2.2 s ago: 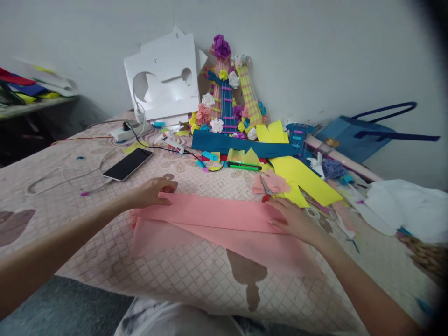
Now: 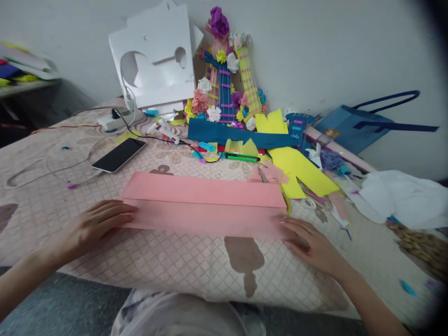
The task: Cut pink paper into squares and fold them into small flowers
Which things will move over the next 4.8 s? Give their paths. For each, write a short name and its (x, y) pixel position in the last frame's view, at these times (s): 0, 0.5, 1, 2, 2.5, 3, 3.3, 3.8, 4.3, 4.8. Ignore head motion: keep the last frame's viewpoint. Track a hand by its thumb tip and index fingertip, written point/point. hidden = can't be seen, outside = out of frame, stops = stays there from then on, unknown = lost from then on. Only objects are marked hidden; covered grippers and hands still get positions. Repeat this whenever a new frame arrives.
large pink paper sheet: (206, 205) (202, 206) (199, 221) (201, 214) (200, 216) (197, 220) (195, 217) (199, 216) (200, 218) (196, 217)
right hand: (289, 241)/(281, 223) (299, 237)/(288, 231) (290, 233)/(282, 223) (271, 183)/(268, 184) (271, 179)/(269, 180) (288, 251)/(281, 228) (291, 272)/(282, 254) (304, 251)/(288, 240) (288, 268)/(281, 243) (289, 270)/(281, 254)

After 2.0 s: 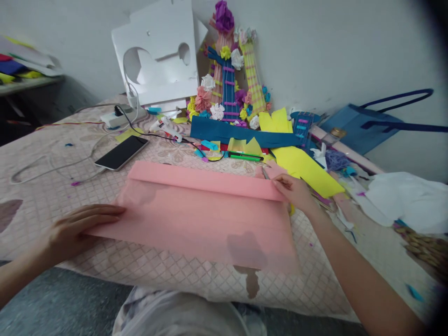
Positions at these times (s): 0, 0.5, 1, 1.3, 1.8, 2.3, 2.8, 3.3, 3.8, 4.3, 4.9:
large pink paper sheet: (203, 213) (203, 215) (199, 219) (198, 216) (201, 215) (202, 217) (198, 216) (201, 214) (203, 196) (207, 197) (207, 194)
left hand: (100, 226)/(119, 219) (91, 227)/(111, 221) (91, 219)/(109, 210) (99, 220)/(112, 211) (99, 209)/(117, 206) (109, 206)/(118, 210) (108, 215)/(116, 215) (109, 215)/(115, 211) unknown
right hand: (274, 183)/(272, 184) (274, 179)/(272, 180) (292, 253)/(284, 229) (294, 274)/(285, 255) (307, 253)/(291, 241) (291, 270)/(284, 244) (291, 272)/(284, 255) (297, 269)/(288, 263) (295, 213)/(289, 218) (290, 224)/(291, 211) (244, 255)/(237, 225)

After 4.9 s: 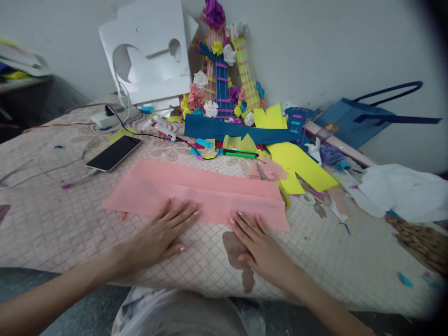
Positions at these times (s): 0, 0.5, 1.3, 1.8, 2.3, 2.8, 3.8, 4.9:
large pink paper sheet: (202, 191) (208, 196) (196, 188) (196, 187) (196, 186) (196, 186) (191, 195) (209, 205)
red and yellow scissors: (262, 174) (262, 174) (262, 174) (262, 174) (262, 174) (262, 174) (269, 185) hidden
left hand: (187, 249)/(201, 218) (160, 199)/(167, 177) (263, 190)/(262, 177) unknown
right hand: (241, 251)/(233, 222) (301, 216)/(295, 210) (273, 184)/(265, 176) (282, 193)/(281, 193) (281, 191)/(282, 190) (281, 190)/(280, 190) (269, 193)/(274, 182) (271, 180)/(256, 174)

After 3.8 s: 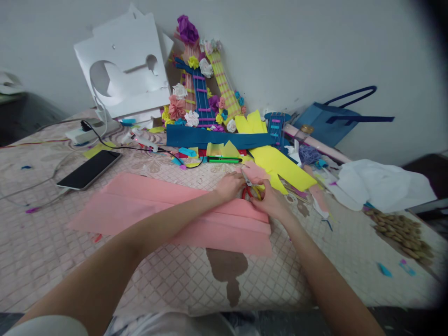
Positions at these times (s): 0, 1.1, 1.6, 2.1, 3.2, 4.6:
large pink paper sheet: (175, 207) (195, 216) (198, 218) hidden (198, 214) (188, 214)
red and yellow scissors: (253, 189) hidden hidden (270, 189) (269, 191) (281, 207)
green and black pens: (224, 160) (224, 160) (217, 159) (249, 168) (245, 173) (245, 173)
right hand: (253, 198)/(256, 186) (254, 185)/(240, 180) (226, 160)/(221, 158) (255, 166)/(244, 166) (267, 189)/(277, 185) (272, 210)/(275, 199)

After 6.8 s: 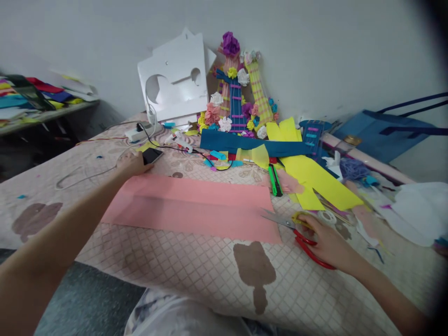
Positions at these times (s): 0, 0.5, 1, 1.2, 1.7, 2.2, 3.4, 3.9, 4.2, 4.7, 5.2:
large pink paper sheet: (190, 206) (190, 206) (183, 201) stops
red and yellow scissors: (298, 230) (299, 229) (311, 235) (315, 239) (319, 247) (314, 251) stops
left hand: (155, 165)/(140, 159) (157, 162)/(144, 150) (243, 213)/(245, 202) (247, 215)/(243, 211) (246, 211)/(242, 210) (247, 206)/(250, 200) (264, 242)/(283, 235) stops
right hand: (297, 235)/(295, 220) (299, 234)/(297, 220) (310, 241)/(306, 226) (316, 246)/(312, 231) (322, 256)/(317, 239) (319, 260)/(312, 241) (319, 259)/(316, 245) (321, 259)/(321, 250) (321, 260)/(323, 252) (323, 261)/(323, 252) (320, 260)/(319, 249)

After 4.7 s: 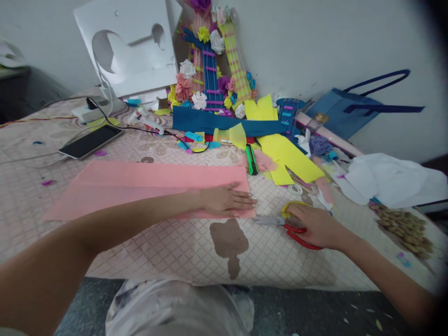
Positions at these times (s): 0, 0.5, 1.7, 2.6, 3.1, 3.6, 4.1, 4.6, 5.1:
red and yellow scissors: (286, 222) (285, 221) (279, 221) (277, 222) (274, 223) (270, 222) (270, 223) (270, 223) (264, 222)
left hand: (239, 217)/(258, 209) (239, 217)/(257, 212) (239, 216)/(257, 212) (240, 216)/(256, 212) (239, 217)/(257, 213) (240, 217)/(257, 213) (240, 216)/(256, 213) (240, 216)/(259, 211) (231, 214)/(249, 208)
right hand: (289, 227)/(290, 219) (287, 227)/(287, 218) (282, 227)/(281, 218) (281, 228)/(281, 218) (277, 230)/(280, 221) (275, 229)/(275, 220) (274, 229)/(274, 220) (275, 230)/(275, 222) (269, 230)/(269, 219)

